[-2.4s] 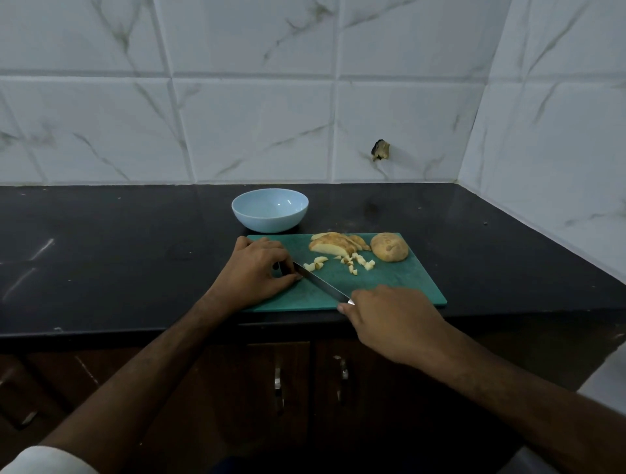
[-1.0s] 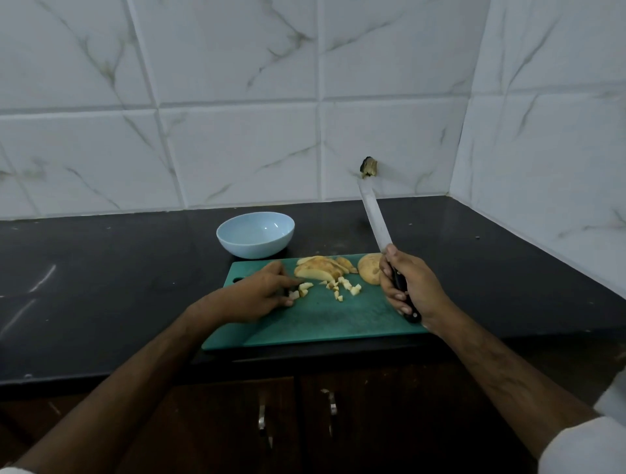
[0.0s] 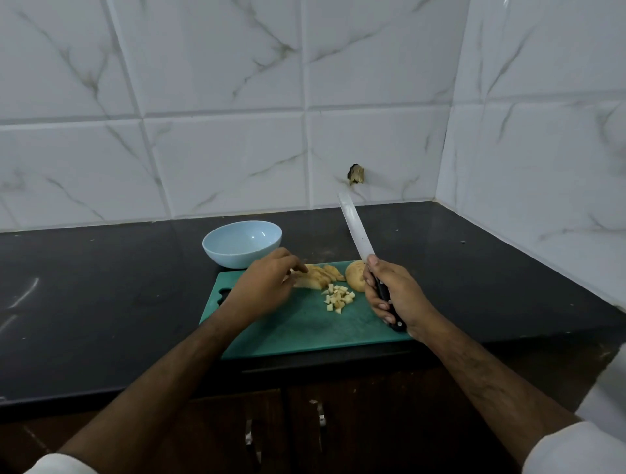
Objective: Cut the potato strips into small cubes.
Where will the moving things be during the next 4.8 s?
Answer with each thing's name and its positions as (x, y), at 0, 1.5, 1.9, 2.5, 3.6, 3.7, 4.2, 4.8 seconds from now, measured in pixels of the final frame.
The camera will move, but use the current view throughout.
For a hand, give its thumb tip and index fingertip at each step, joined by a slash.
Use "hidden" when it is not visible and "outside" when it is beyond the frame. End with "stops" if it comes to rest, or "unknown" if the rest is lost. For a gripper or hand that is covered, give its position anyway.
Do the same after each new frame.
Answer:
black-handled kitchen knife: (368, 254) (317, 307) (310, 303) (314, 317) (327, 308) (329, 308) (326, 326) (315, 325)
potato slice: (306, 283) (287, 304) (289, 304) (289, 307) hidden hidden hidden hidden
potato strip: hidden hidden hidden hidden (287, 307) (281, 307) (276, 308) (274, 309)
left hand: (297, 277)/(306, 270) (287, 314)/(275, 300) (282, 306)/(273, 299) (287, 308)/(274, 300) (276, 305)/(275, 301) (273, 307)/(272, 304) (267, 311)/(270, 307) (267, 310)/(272, 303)
right hand: (369, 256)/(369, 285) (318, 310)/(342, 334) (308, 302)/(336, 323) (314, 324)/(338, 334) (329, 310)/(352, 323) (330, 311)/(353, 324) (323, 333)/(346, 347) (313, 332)/(336, 345)

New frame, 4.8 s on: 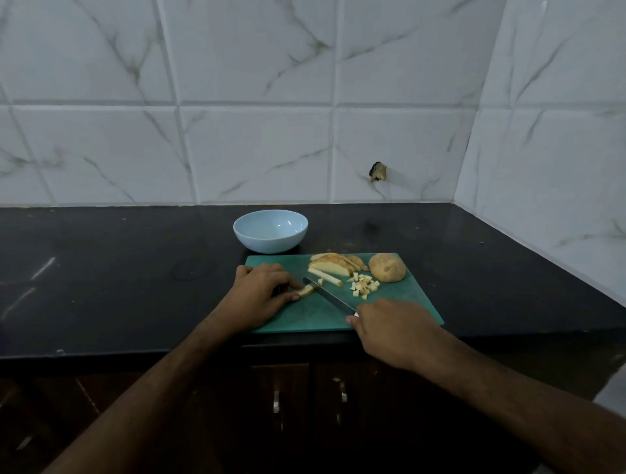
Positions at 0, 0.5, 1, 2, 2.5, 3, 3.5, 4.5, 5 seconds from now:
black-handled kitchen knife: (345, 307) (337, 308) (340, 296) (336, 307) (334, 312) (328, 314) (326, 314) (358, 288) (384, 284)
left hand: (298, 291)/(301, 285) (296, 293)/(300, 287) (297, 293)/(300, 286) (296, 296)/(293, 292) (290, 293)/(281, 293) (290, 294)/(282, 293) (289, 293)/(280, 294) (291, 283)/(294, 280) (323, 286)/(327, 280)
right hand: (344, 313)/(363, 326) (334, 317)/(353, 327) (340, 303)/(362, 319) (332, 310)/(354, 327) (328, 317)/(349, 335) (323, 320)/(341, 334) (320, 320)/(338, 335) (359, 292)/(375, 314) (387, 288)/(405, 313)

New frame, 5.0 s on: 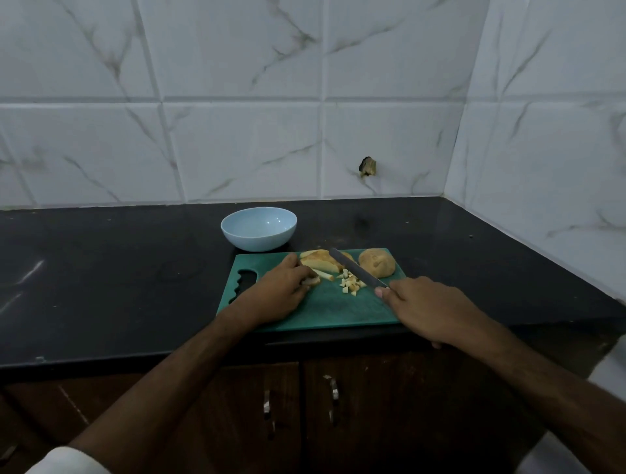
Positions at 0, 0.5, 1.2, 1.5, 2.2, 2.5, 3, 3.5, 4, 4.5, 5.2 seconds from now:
black-handled kitchen knife: (372, 281) (316, 320) (360, 298) (361, 294) (342, 295) (341, 294) (338, 286) (338, 292) (334, 295) (331, 295) (325, 308)
potato strip: (322, 274) (316, 272) (307, 275) (298, 277) (291, 283) (292, 283) (292, 285) (291, 287) (290, 286) (287, 289) (284, 290)
left hand: (312, 283)/(316, 277) (289, 270)/(302, 267) (296, 278)/(283, 275) (285, 282)/(282, 277) (277, 291)/(290, 279) (277, 291)/(291, 278) (281, 294)/(292, 283) (281, 294)/(290, 285) (281, 290)/(285, 282) (278, 292)/(280, 288) (278, 292)/(277, 290)
right hand: (375, 284)/(393, 309) (312, 329)/(335, 349) (356, 303)/(378, 326) (359, 296)/(376, 315) (339, 296)/(359, 311) (341, 296)/(363, 313) (338, 290)/(359, 308) (336, 296)/(356, 311) (331, 299)/(354, 317) (329, 300)/(350, 316) (321, 312)/(342, 326)

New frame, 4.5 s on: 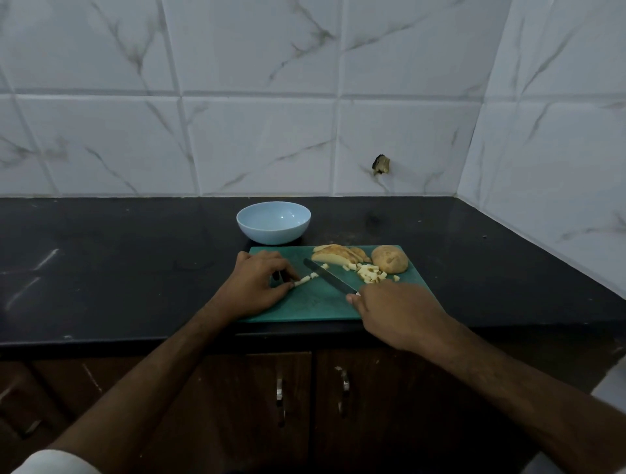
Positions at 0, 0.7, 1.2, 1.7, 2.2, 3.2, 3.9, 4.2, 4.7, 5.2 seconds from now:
black-handled kitchen knife: (345, 288) (339, 301) (337, 297) (343, 285) (387, 267) (387, 291) (368, 284) (348, 285) (345, 273) (338, 272)
potato strip: (301, 281) (299, 282) (300, 282) (304, 279) (321, 272) hidden hidden hidden hidden hidden
potato slice: (332, 258) (332, 258) (332, 258) (332, 258) (332, 258) (334, 259) (304, 272) (306, 278) (317, 275) (318, 275)
left hand: (293, 284)/(294, 280) (293, 284)/(292, 282) (292, 283)/(289, 281) (295, 281)/(292, 276) (312, 277)/(325, 266) (324, 260)/(328, 252) (294, 268)/(302, 259) (296, 285)/(302, 273) (314, 280)/(305, 268) (315, 280)/(302, 270)
right hand: (344, 292)/(364, 309) (335, 304)/(355, 319) (333, 301)/(351, 317) (346, 287)/(366, 308) (390, 268)/(394, 275) (387, 291)/(407, 315) (367, 285)/(386, 306) (348, 286)/(367, 304) (344, 272)/(363, 290) (336, 270)/(361, 291)

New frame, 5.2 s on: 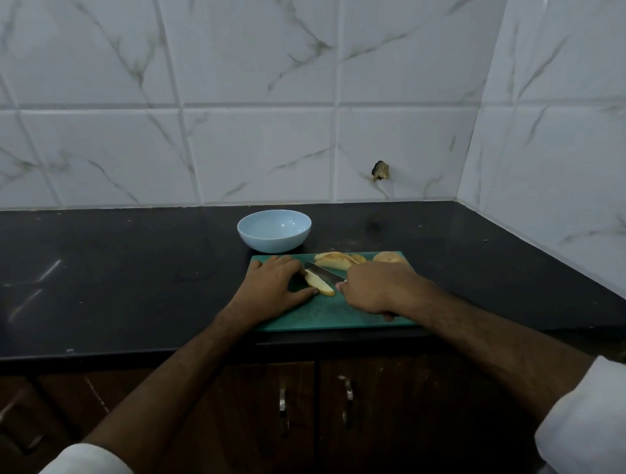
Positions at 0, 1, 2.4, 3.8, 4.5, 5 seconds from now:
black-handled kitchen knife: (339, 281) (359, 301) (336, 293) (352, 299) (352, 288) (359, 298)
left hand: (316, 289)/(303, 279) (316, 290)/(304, 280) (307, 283)/(315, 278) (315, 292)/(317, 272) (299, 291)/(300, 288) (299, 294)/(301, 290)
right hand: (337, 279)/(363, 299) (357, 306)/(376, 320) (330, 296)/(348, 306) (350, 302)/(370, 315) (353, 293)/(374, 314) (358, 299)/(377, 317)

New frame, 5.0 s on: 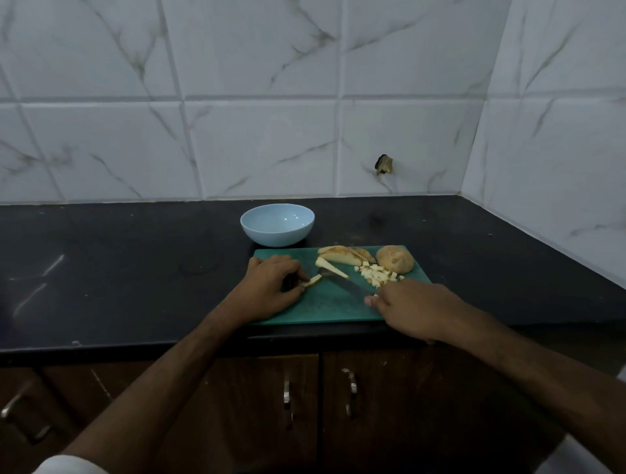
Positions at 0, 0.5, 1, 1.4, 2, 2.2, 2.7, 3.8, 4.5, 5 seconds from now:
black-handled kitchen knife: (363, 291) (361, 300) (349, 302) (356, 282) (353, 287) (341, 301) (347, 293) (372, 280) (374, 307) (396, 296)
left hand: (302, 287)/(305, 283) (301, 288)/(304, 283) (302, 289)/(302, 286) (302, 289)/(300, 286) (301, 287)/(299, 262) (300, 289)/(299, 260) (300, 290)/(298, 260) (310, 280)/(323, 273) (295, 261)/(316, 251) (312, 268)/(315, 262)
right hand: (362, 292)/(381, 310) (359, 301)/(379, 317) (348, 309)/(364, 324) (356, 284)/(373, 299) (353, 289)/(376, 305) (337, 306)/(358, 322) (345, 300)/(366, 318) (375, 280)/(391, 302) (373, 311)/(397, 333) (399, 296)/(417, 315)

